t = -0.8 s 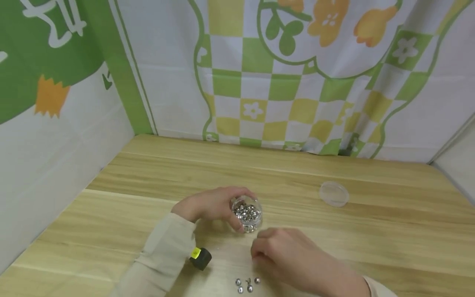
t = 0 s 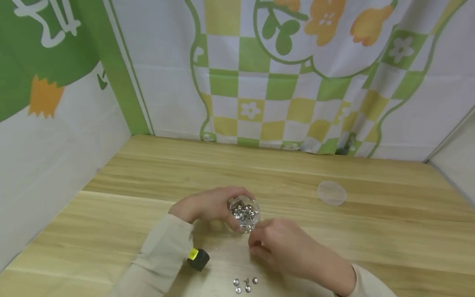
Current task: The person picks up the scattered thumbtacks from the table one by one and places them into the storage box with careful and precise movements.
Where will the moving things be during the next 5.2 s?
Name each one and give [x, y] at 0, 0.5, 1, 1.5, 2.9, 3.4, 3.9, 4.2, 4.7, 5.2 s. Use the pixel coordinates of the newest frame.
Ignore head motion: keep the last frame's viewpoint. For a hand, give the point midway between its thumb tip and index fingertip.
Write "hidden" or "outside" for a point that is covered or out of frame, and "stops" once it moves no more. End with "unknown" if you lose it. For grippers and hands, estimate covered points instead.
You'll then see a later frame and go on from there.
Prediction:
right hand: [244, 245] [251, 281] [232, 212] [238, 241] [236, 218] [243, 292] [239, 222] [241, 211] [231, 277] [236, 278]

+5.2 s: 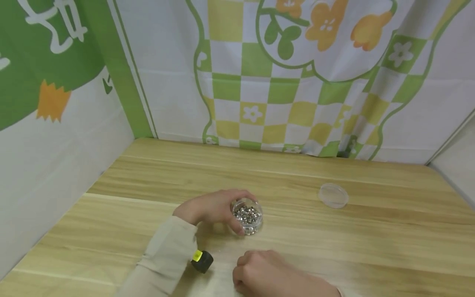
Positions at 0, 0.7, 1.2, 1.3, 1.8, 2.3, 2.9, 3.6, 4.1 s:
clear round box of thumbtacks: [246, 216] [245, 214] [247, 216] [247, 216] [245, 212] [248, 217] [274, 221] [285, 220] [287, 220]
translucent round plastic lid: [333, 196] [333, 196] [333, 196] [333, 196] [333, 196] [333, 196] [337, 195] [299, 213] [292, 216]
left hand: [244, 217] [244, 217] [244, 217] [243, 217] [243, 217] [245, 216] [270, 218] [282, 220] [284, 216]
right hand: [239, 280] [244, 235] outside outside [239, 239] [277, 193] [317, 189] [284, 211] [276, 215]

